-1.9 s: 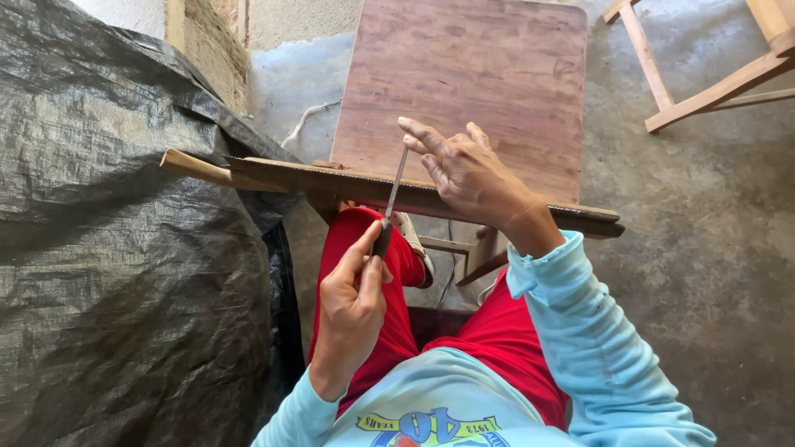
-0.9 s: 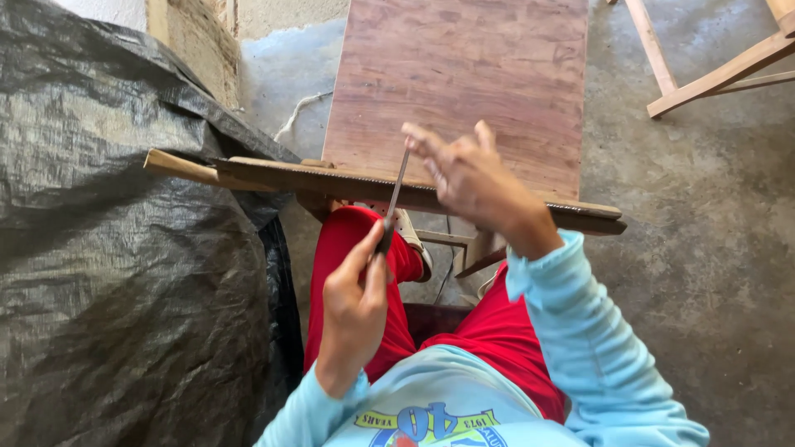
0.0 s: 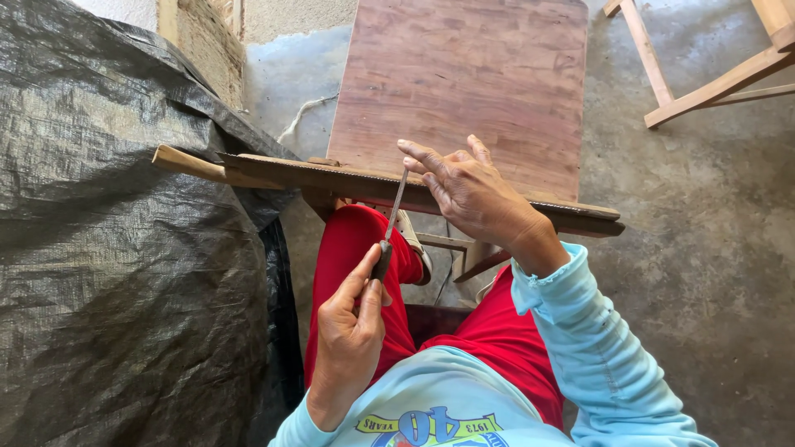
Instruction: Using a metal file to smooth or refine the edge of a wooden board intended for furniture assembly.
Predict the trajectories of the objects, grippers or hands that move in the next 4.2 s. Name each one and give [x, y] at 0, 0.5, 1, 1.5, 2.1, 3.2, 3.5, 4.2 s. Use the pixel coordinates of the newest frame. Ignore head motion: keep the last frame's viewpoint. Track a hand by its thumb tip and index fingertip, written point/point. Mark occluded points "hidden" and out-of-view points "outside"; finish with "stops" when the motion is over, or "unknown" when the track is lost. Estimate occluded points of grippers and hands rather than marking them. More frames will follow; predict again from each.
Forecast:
metal file with black handle: [390, 228] [401, 199] [389, 226] [392, 216] [390, 216] [397, 223] [398, 226] [397, 208]
left hand: [379, 286]/[378, 247] [390, 242]/[389, 205] [377, 278]/[377, 241] [383, 263]/[381, 226] [378, 262]/[380, 224] [388, 270]/[384, 231] [389, 277]/[387, 237] [392, 256]/[390, 220]
right hand: [425, 180]/[405, 141] [436, 146]/[422, 102] [426, 179]/[410, 137] [425, 172]/[411, 127] [432, 169]/[416, 123] [434, 176]/[418, 135] [431, 179]/[414, 142] [430, 170]/[411, 130]

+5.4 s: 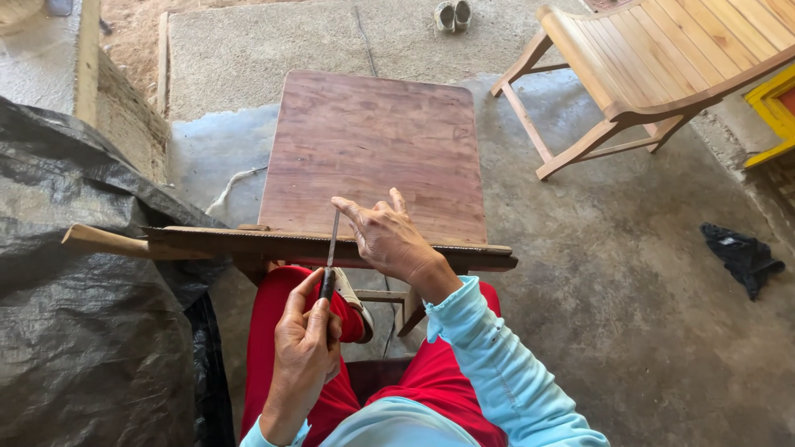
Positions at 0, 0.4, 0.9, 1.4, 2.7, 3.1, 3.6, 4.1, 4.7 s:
metal file with black handle: [330, 261] [332, 263] [333, 265] [330, 269] [331, 288] [333, 287] [335, 289] [335, 295] [335, 280]
left hand: [326, 301]/[325, 274] [324, 304]/[327, 277] [331, 308]/[327, 276] [335, 319]/[322, 281] [330, 339]/[322, 297] [336, 345]/[323, 297] [336, 347]/[325, 304] [337, 352]/[327, 309] [334, 336]/[326, 295]
right hand: [356, 232]/[338, 197] [358, 235]/[339, 199] [356, 233]/[339, 200] [357, 234]/[339, 202] [357, 245]/[340, 214] [335, 292]/[337, 215] [338, 297]/[337, 217] [339, 297]/[340, 218] [363, 247]/[342, 202]

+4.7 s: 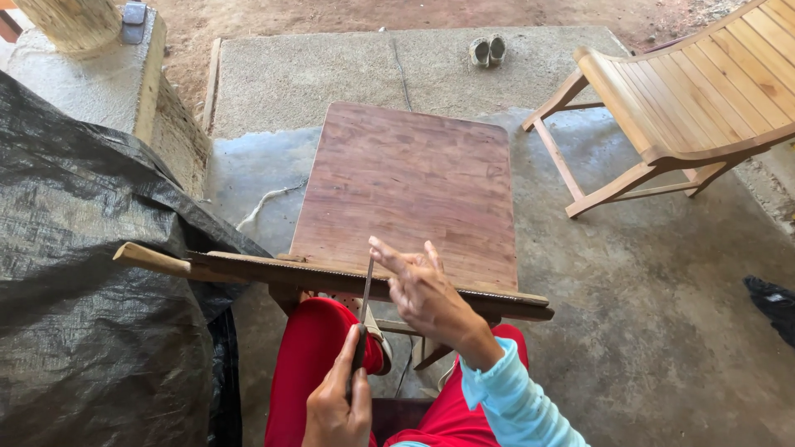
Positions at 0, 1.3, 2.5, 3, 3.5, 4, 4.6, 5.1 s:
right hand: [392, 285]/[375, 239] [393, 284]/[378, 244] [395, 273]/[378, 239] [400, 263]/[378, 231] [388, 274]/[367, 238] [395, 280]/[370, 243] stops

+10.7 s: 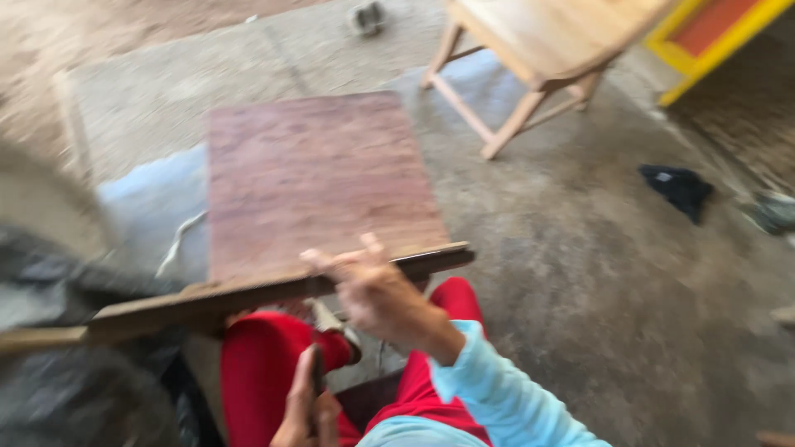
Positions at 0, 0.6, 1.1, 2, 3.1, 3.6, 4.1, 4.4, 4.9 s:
metal file with black handle: [316, 338] [324, 324] [321, 321] [317, 309] [315, 275] [308, 307] [312, 310] [310, 307] [313, 271]
left hand: [325, 408]/[309, 366] [335, 385]/[315, 341] [332, 383]/[319, 342] [328, 362]/[311, 321] [320, 323]/[308, 286] [315, 362]/[302, 322] [320, 368]/[306, 328] [314, 365]/[303, 326] [313, 315]/[304, 279]
right hand: [341, 295]/[308, 256] [330, 339]/[321, 248] [360, 284]/[313, 236] [353, 261]/[310, 214] [350, 242]/[311, 191] [350, 265]/[302, 221] [347, 266]/[308, 224] [345, 260]/[303, 215] [350, 236]/[313, 189]

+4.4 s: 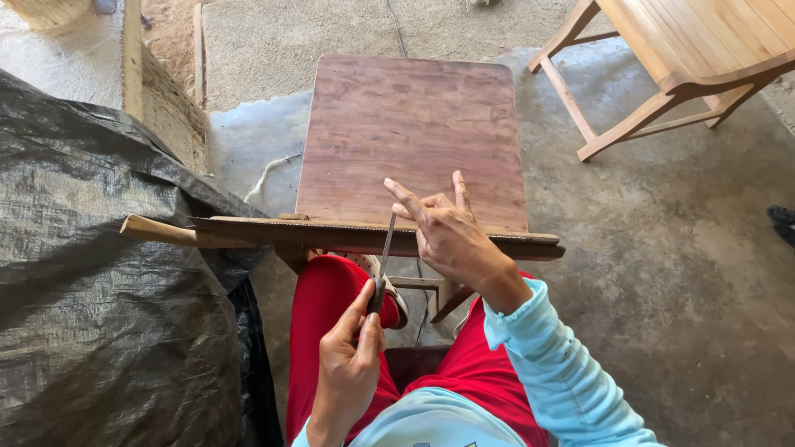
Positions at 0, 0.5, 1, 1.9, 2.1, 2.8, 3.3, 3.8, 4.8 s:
metal file with black handle: [383, 267] [390, 234] [380, 268] [376, 238] [375, 257] [387, 253] [380, 262] [377, 281] [378, 279]
left hand: [377, 322]/[372, 284] [385, 275]/[381, 240] [375, 318]/[370, 281] [367, 278]/[369, 246] [364, 302]/[366, 267] [379, 298]/[376, 263] [368, 310]/[370, 275] [368, 334]/[368, 297] [372, 326]/[367, 288]
right hand: [422, 229]/[392, 178] [430, 208]/[406, 154] [426, 235]/[395, 182] [423, 214]/[399, 163] [421, 224]/[395, 170] [426, 226]/[399, 177] [427, 233]/[398, 180] [423, 250]/[391, 199] [417, 242]/[387, 194]

